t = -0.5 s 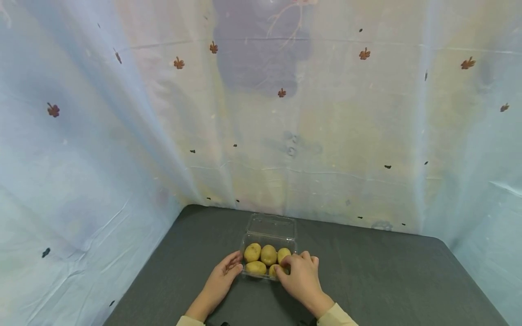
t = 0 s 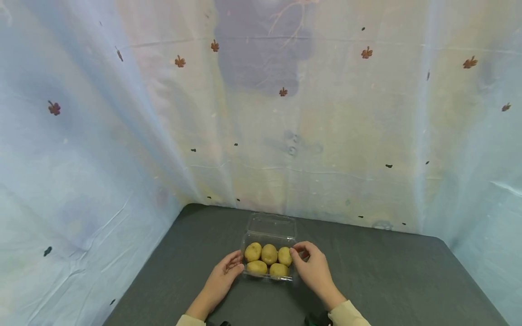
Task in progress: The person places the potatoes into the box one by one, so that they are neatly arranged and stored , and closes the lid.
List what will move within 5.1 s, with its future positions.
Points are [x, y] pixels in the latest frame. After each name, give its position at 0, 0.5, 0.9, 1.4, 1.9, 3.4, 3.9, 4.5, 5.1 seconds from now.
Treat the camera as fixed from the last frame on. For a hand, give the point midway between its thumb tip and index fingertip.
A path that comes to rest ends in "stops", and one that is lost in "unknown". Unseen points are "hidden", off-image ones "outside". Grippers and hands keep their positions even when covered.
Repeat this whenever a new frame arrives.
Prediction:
left hand: [237, 258] [238, 258] [238, 258] [238, 258] [238, 258] [240, 237] stops
right hand: [287, 252] [293, 244] [291, 242] [289, 241] [290, 240] [291, 237] [290, 238] [290, 239] [294, 236]

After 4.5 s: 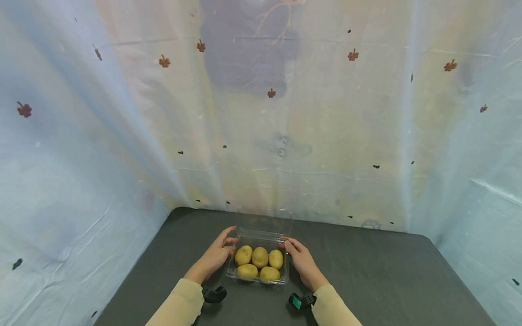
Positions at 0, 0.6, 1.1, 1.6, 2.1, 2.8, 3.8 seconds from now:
left hand: [231, 239] [231, 240] [224, 235] [228, 252] [227, 264] [227, 273] [225, 276]
right hand: [281, 241] [284, 238] [283, 242] [282, 245] [284, 262] [282, 279] [282, 281]

